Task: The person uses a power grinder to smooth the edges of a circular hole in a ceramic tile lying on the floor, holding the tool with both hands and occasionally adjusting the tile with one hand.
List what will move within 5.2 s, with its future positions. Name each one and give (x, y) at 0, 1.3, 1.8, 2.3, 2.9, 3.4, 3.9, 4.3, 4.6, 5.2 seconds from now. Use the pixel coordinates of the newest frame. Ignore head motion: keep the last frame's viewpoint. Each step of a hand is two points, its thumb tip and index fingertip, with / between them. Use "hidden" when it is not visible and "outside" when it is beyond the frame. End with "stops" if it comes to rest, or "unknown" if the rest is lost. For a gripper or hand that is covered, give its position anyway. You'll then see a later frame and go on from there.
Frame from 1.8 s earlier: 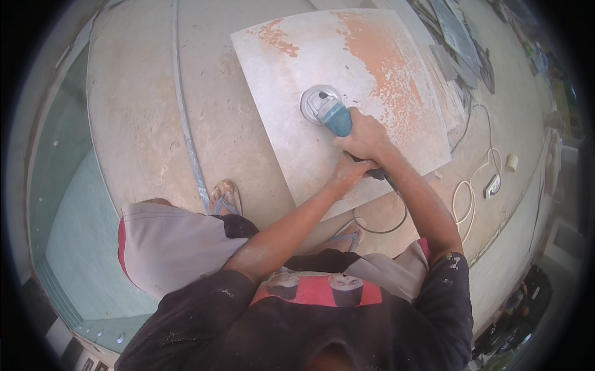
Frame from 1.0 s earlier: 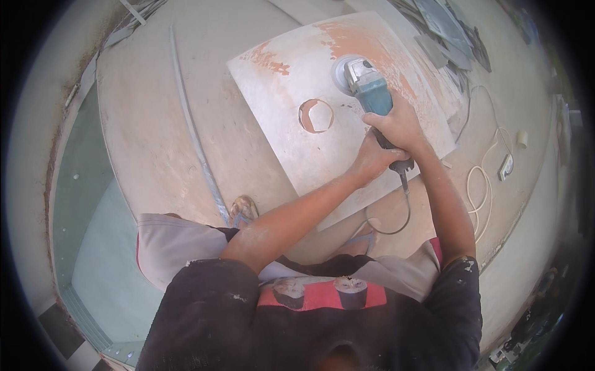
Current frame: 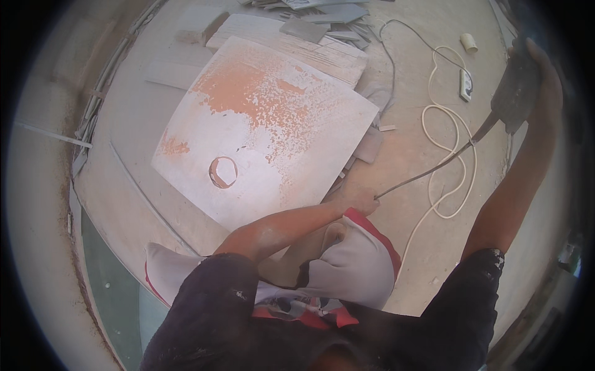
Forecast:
teal corded angle grinder: (522, 70) hidden (565, 145) (505, 149) (303, 174) (239, 210) (228, 210) (225, 208) stops
large dusty ceramic tile with round hole: (260, 134) (260, 134) (260, 134) (260, 134) (261, 148) (251, 142) stops
left hand: (376, 203)/(373, 202) (400, 62)/(398, 73) (408, 76)/(390, 84) (289, 154)/(292, 141) (189, 112)/(186, 105) (189, 175)/(193, 176) (204, 240)/(225, 243) (206, 236)/(224, 237) stops
right hand: (513, 47)/(507, 47) (542, 146)/(538, 146) (542, 142)/(538, 140) unknown

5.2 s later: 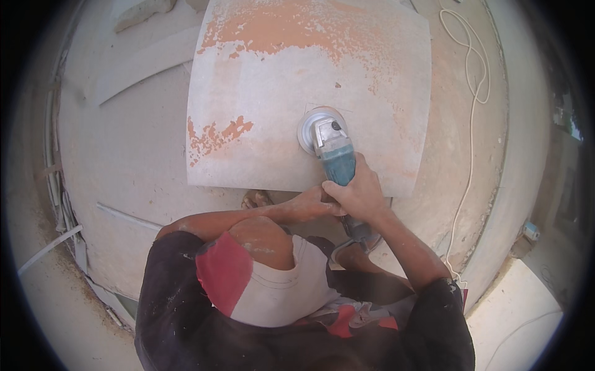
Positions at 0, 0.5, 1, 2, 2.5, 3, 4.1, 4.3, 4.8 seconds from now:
left hand: (344, 211)/(350, 203) (348, 208)/(355, 202) (351, 207)/(359, 201) (352, 208)/(361, 200) (349, 208)/(358, 200) (350, 206)/(357, 202) (344, 204)/(347, 202) (339, 206)/(340, 202) (333, 206)/(333, 202)

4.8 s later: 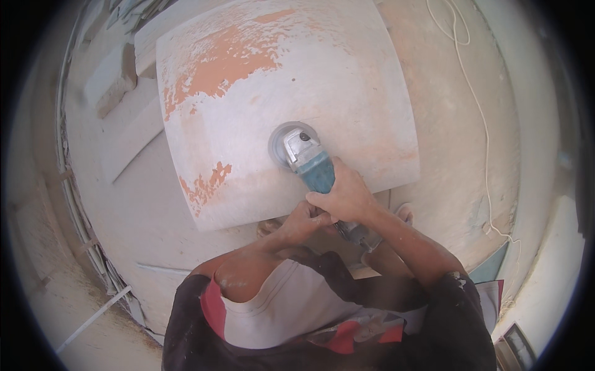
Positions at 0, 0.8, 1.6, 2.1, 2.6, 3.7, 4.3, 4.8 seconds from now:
teal corded angle grinder: (318, 173) (317, 176) (319, 174) (321, 174) (325, 172) (331, 166) stops
left hand: (335, 217)/(338, 211) (332, 219)/(338, 210) (336, 216)/(340, 211) (339, 215)/(343, 211) (342, 212)/(347, 207) (353, 206)/(361, 200) stops
right hand: (313, 195)/(327, 170) (315, 196)/(329, 172) (316, 194)/(328, 167) (317, 193)/(328, 161) (318, 192)/(329, 163) (325, 189)/(340, 161) stops

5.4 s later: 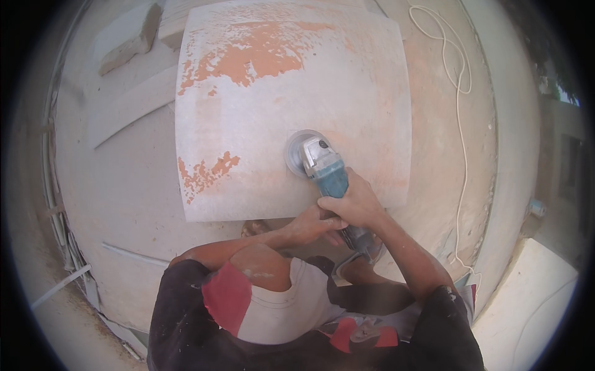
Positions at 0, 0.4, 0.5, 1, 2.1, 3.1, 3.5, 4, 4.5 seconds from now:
left hand: (346, 222)/(349, 217) (344, 224)/(346, 219) (345, 225)/(348, 221) (351, 220)/(355, 218) (357, 215)/(365, 210) (357, 214)/(366, 208) (359, 215)/(370, 208) stops
right hand: (325, 201)/(338, 178) (325, 200)/(336, 175) (328, 202)/(340, 177) (330, 201)/(344, 177) (334, 196)/(350, 173) (336, 195)/(351, 168) stops

